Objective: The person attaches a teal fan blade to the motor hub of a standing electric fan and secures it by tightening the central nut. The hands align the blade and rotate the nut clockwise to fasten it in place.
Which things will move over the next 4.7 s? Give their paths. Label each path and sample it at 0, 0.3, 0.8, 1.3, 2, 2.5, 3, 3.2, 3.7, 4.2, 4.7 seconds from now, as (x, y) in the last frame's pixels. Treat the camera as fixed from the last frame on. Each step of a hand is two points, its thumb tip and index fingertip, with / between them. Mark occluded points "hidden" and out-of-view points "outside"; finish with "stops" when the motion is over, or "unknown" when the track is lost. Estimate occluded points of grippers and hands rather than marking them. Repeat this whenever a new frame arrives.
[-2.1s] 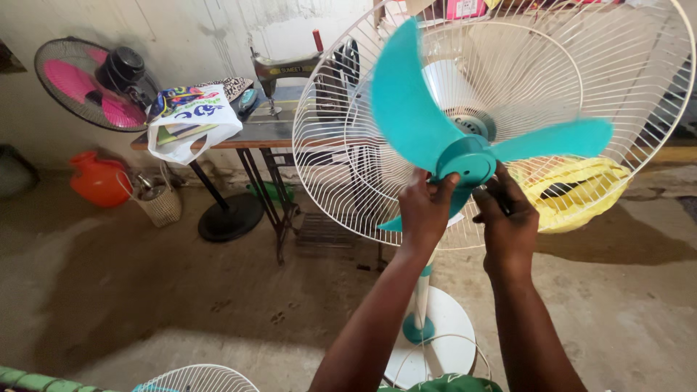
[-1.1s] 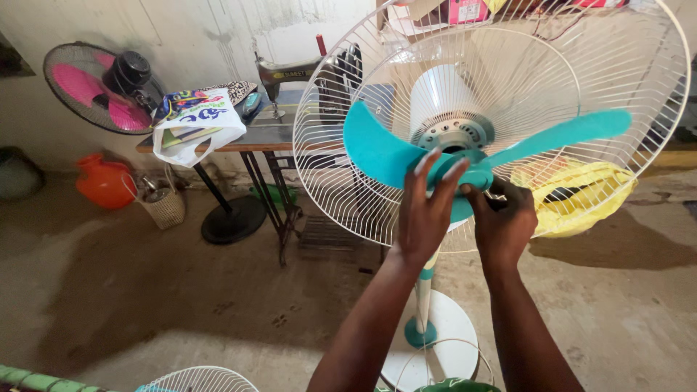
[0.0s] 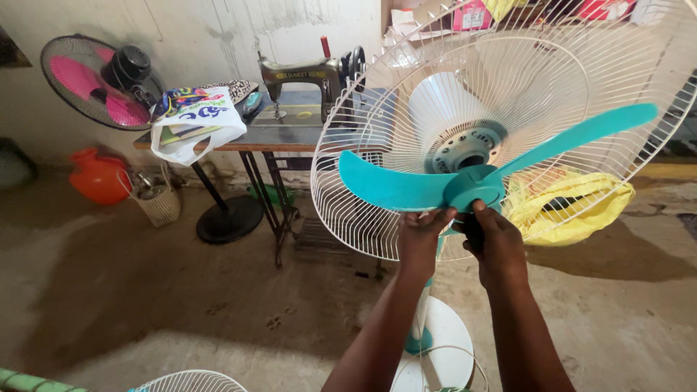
teal three-bladed fan propeller: (474, 188) (470, 186) (477, 182) (480, 180) (488, 186) (515, 231) (501, 219) (498, 204) (489, 186) (488, 192) (482, 193)
black plastic blade nut: (469, 226) (516, 219) (532, 213) (519, 219) (488, 226) hidden hidden hidden (496, 232) stops
left hand: (453, 212)/(439, 197) (449, 201)/(436, 190) (468, 176)/(460, 146) (456, 218)/(471, 195) (475, 203)/(449, 168) (488, 242)/(497, 219) (479, 237)/(481, 201) (487, 222)/(473, 189) (483, 201)/(472, 178) (483, 206)/(478, 185) (479, 205)/(475, 186)
right hand: (479, 203)/(465, 211) (494, 205)/(510, 200) (505, 198)/(526, 184) (498, 201)/(508, 197) (472, 219)/(469, 219) (486, 231)/(481, 228) (483, 230)/(477, 225) (484, 230)/(476, 226) (478, 222)/(473, 222) (476, 226)/(472, 226) (473, 227)/(472, 224)

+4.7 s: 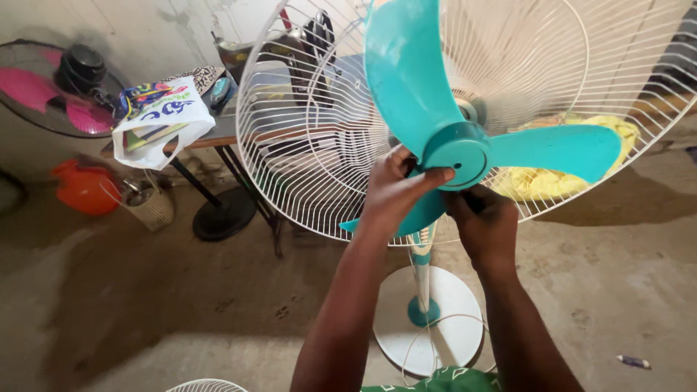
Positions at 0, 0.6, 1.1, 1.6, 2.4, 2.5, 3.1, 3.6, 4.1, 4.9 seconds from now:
teal three-bladed fan propeller: (456, 156) (458, 164) (468, 248) (481, 262) (453, 187) (453, 187) (459, 178) (463, 169) (463, 164) (467, 149)
black plastic blade nut: (475, 203) (479, 204) hidden hidden (479, 229) (479, 229) (482, 224) (481, 218) (480, 211) (491, 200)
left hand: (450, 173)/(446, 149) (450, 186)/(441, 158) (459, 248)/(456, 234) (465, 266)/(468, 245) (450, 206)/(443, 186) (451, 204)/(444, 186) (458, 194)/(448, 172) (462, 184)/(457, 171) (464, 178)/(460, 163) (461, 170)/(455, 158)
right hand: (452, 195)/(451, 191) (458, 197)/(461, 189) (459, 236)/(461, 220) (456, 248)/(459, 224) (456, 212)/(463, 211) (457, 212)/(463, 211) (458, 209)/(461, 200) (458, 205)/(457, 199) (457, 199)/(455, 191) (459, 193)/(480, 163)

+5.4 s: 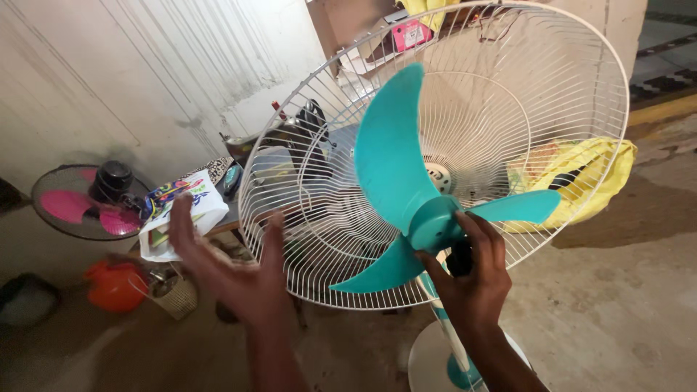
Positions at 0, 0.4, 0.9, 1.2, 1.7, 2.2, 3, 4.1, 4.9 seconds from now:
teal three-bladed fan propeller: (433, 222) (426, 216) (428, 206) (424, 207) (420, 215) stops
black plastic blade nut: (461, 258) (454, 238) (426, 254) (433, 244) (457, 225) (466, 230) (459, 242) (456, 244) (440, 233)
left hand: (275, 224)/(194, 211) (269, 203)/(263, 180) (271, 207)/(265, 183) (269, 210)/(265, 183) (267, 220)/(265, 184) (271, 220)/(264, 188) (409, 265)/(403, 226) (424, 233)/(438, 209) (417, 230)/(442, 205)
right hand: (421, 253)/(461, 214) (415, 228)/(457, 221) (446, 207)/(415, 244) (438, 204)/(427, 223) (424, 218)/(437, 190) (433, 223)/(453, 190) (424, 227)/(455, 201) (439, 254)/(471, 232) (438, 244)/(452, 229)

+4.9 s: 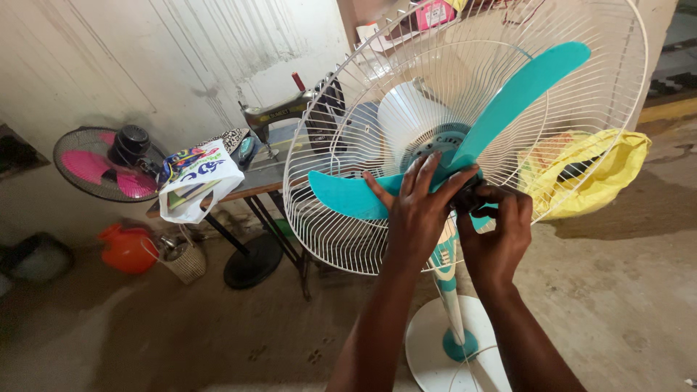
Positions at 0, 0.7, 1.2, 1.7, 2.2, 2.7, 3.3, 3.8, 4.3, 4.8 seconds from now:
right hand: (465, 208)/(481, 193) (463, 212)/(472, 186) (449, 203)/(480, 190) (463, 210)/(473, 186) (460, 216)/(476, 189) (472, 198)/(477, 207) (490, 198)/(490, 193) (459, 216)/(470, 193) (455, 206)/(479, 192) (480, 177)/(473, 196)

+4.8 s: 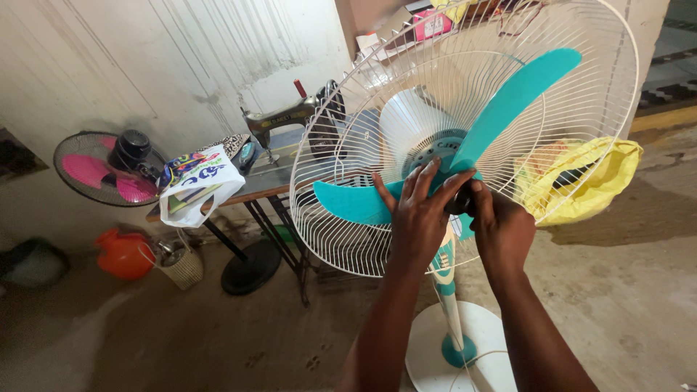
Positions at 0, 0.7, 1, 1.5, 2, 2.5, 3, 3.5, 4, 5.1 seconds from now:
left hand: (443, 199)/(469, 171) (460, 217)/(468, 173) (450, 208)/(467, 170) (440, 201)/(466, 168) (456, 211)/(464, 171) (451, 213)/(463, 170) (460, 219)/(463, 174) stops
right hand: (478, 182)/(471, 201) (476, 191)/(470, 201) (466, 200)/(478, 197) (453, 219)/(466, 192) (464, 215)/(456, 191) (455, 214)/(473, 193) (451, 203)/(480, 211) (468, 188)/(467, 206) (472, 218)/(483, 191) (452, 210)/(475, 198)

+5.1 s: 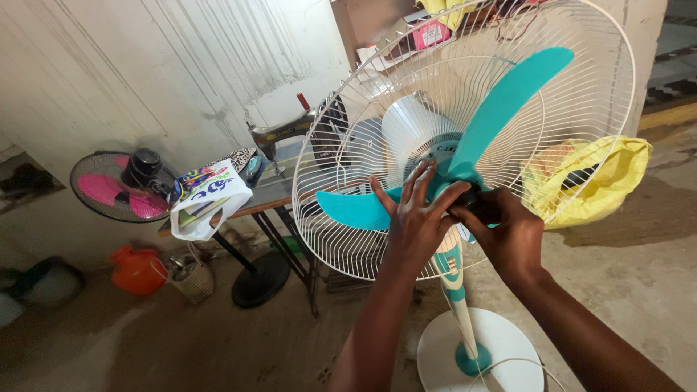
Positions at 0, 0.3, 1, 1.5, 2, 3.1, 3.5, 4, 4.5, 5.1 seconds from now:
right hand: (457, 212)/(479, 199) (460, 209)/(478, 194) (472, 190)/(467, 212) (461, 222)/(478, 196) (458, 209)/(482, 205) (470, 219)/(471, 200) (462, 207)/(483, 211) (466, 208)/(491, 195) (466, 218)/(471, 198) (459, 208)/(480, 198)

